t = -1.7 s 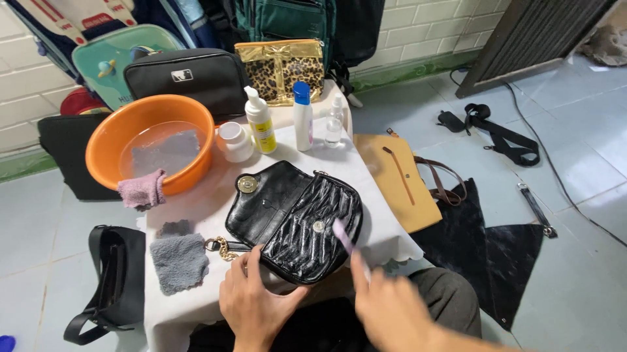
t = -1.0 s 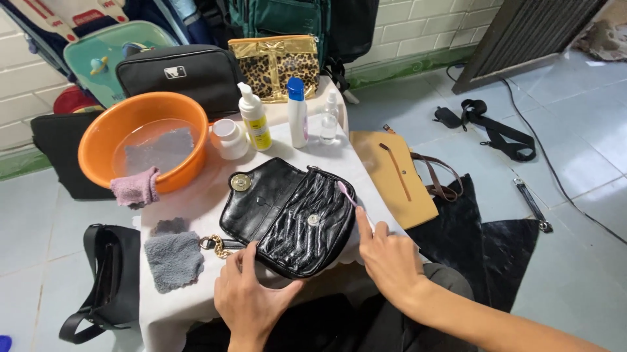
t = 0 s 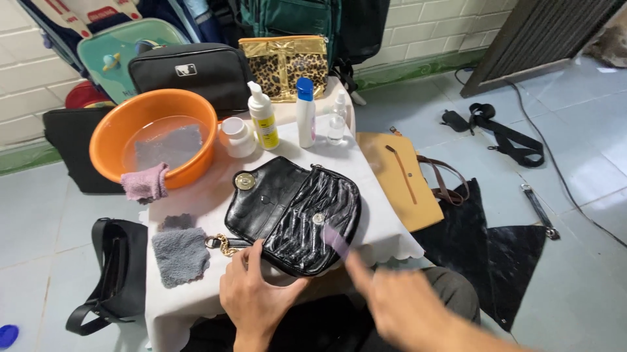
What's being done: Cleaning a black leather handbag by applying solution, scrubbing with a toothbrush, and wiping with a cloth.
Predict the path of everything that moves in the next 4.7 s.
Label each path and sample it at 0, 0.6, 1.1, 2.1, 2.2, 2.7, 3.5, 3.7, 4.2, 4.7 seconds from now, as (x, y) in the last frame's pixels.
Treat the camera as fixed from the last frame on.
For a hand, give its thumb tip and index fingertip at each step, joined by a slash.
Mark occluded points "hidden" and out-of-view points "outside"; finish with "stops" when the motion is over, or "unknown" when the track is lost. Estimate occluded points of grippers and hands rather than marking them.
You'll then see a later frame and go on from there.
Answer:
pink toothbrush: (344, 251) (354, 245) (322, 272) (339, 225) (342, 229) (335, 243) (334, 256) (329, 216) (327, 191) (338, 188)
right hand: (380, 295)/(345, 237) (375, 293)/(353, 247) (360, 305)/(339, 259) (370, 259)/(349, 232) (373, 262)/(352, 235) (358, 287)/(346, 249) (362, 303)/(347, 254) (359, 255)/(342, 217) (352, 228)/(335, 194) (367, 215)/(344, 190)

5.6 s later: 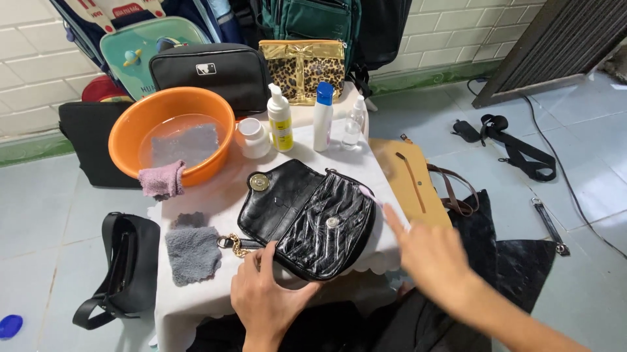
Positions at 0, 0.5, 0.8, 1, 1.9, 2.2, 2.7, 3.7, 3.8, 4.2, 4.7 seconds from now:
pink toothbrush: (378, 202) (346, 272) (325, 260) (341, 202) (313, 237) (301, 255) (326, 234) (325, 278) (349, 248) (345, 271) (387, 227)
right hand: (406, 252)/(386, 205) (389, 314)/(363, 269) (367, 293)/(345, 255) (365, 252)/(348, 214) (350, 269)/(329, 234) (340, 286)/(319, 249) (358, 280)/(336, 244) (379, 301)/(340, 271) (392, 283)/(358, 253) (396, 302)/(357, 272) (422, 270)/(392, 246)

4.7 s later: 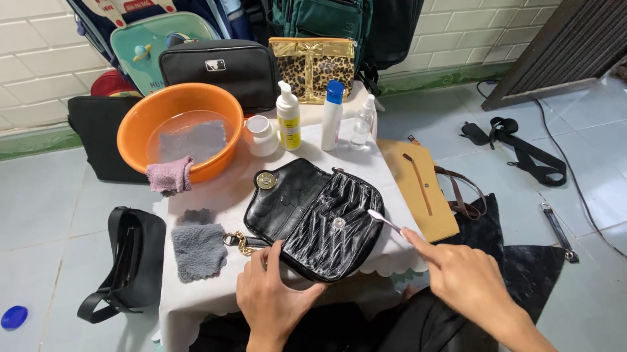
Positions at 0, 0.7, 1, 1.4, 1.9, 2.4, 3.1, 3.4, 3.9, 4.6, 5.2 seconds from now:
pink toothbrush: (394, 227) (345, 232) (342, 223) (340, 215) (331, 220) (337, 203) (347, 193) (344, 197) (336, 200) (349, 193) (361, 202)
right hand: (429, 271)/(398, 246) (381, 267)/(353, 237) (381, 249)/(357, 221) (378, 230)/(349, 210) (375, 237)/(345, 214) (371, 227)/(347, 202) (371, 220)/(344, 191) (373, 236)/(356, 199) (353, 237)/(354, 199) (360, 238)/(362, 202) (372, 251)/(373, 209)

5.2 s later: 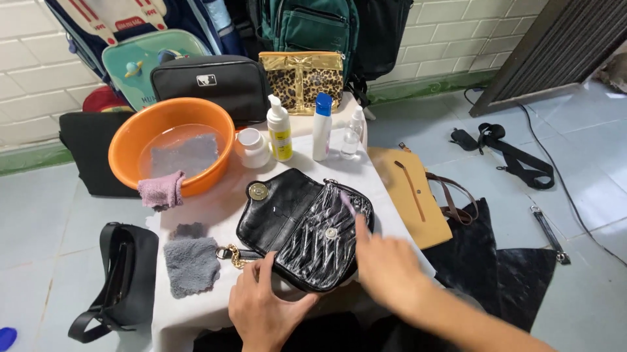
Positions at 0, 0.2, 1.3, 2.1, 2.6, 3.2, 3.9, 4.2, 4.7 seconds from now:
pink toothbrush: (353, 211) (349, 230) (355, 255) (368, 217) (350, 239) (352, 269) (363, 235) (345, 255) (325, 272)
right hand: (365, 260)/(365, 218) (370, 273)/(362, 228) (385, 297)/(372, 247) (379, 272)/(379, 226) (375, 283)/(368, 238) (384, 316)/(372, 269) (395, 270)/(378, 239) (379, 298)/(358, 264) (367, 295)/(342, 267)

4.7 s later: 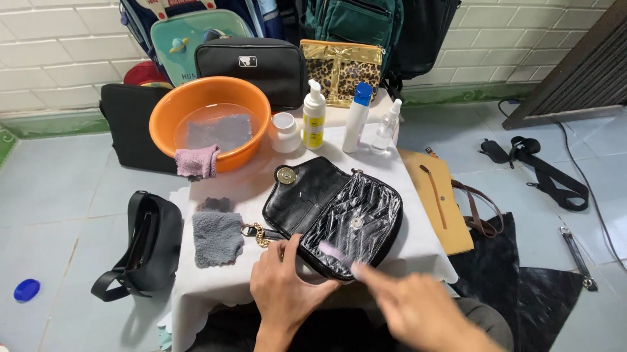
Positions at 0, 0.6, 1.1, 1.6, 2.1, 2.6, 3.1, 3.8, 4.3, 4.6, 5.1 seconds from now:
pink toothbrush: (346, 261) (342, 237) (328, 250) (349, 217) (335, 227) (326, 206) (338, 180) (306, 190) (308, 184) (320, 184) (342, 181)
left hand: (342, 274)/(299, 236) (339, 277)/(301, 236) (337, 279)/(299, 238) (336, 280)/(298, 238) (335, 279)/(298, 237) (293, 230)/(272, 205) (291, 231)/(270, 207) (288, 231)/(269, 207) (287, 233)/(270, 208) stops
right hand: (386, 288)/(363, 258) (376, 261)/(356, 237) (361, 274)/(343, 251) (365, 254)/(349, 234) (364, 243)/(349, 233) (349, 220)/(346, 211) (358, 204)/(352, 200) (340, 206)/(329, 196) (333, 204)/(326, 186) (345, 202)/(332, 192) (361, 197)/(353, 196)

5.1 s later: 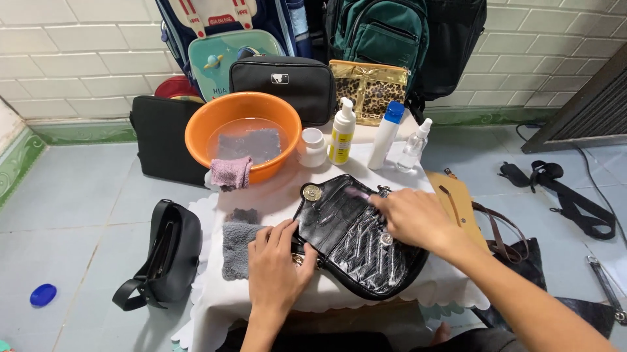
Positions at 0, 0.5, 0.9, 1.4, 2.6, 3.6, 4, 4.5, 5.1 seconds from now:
pink toothbrush: (365, 197) (326, 214) (329, 206) (355, 217) (344, 224) (338, 198) (361, 199) (340, 207) (327, 202)
left hand: (307, 246)/(294, 223) (301, 243)/(294, 229) (301, 242)/(295, 234) (306, 243)/(299, 236) (302, 241)/(292, 235) stops
right hand: (385, 213)/(376, 212) (357, 221)/(337, 209) (349, 220)/(324, 205) (385, 227)/(363, 218) (379, 233)/(357, 222) (344, 231)/(352, 225) (351, 235)/(359, 226) (341, 244)/(348, 224) (337, 234)/(338, 199)

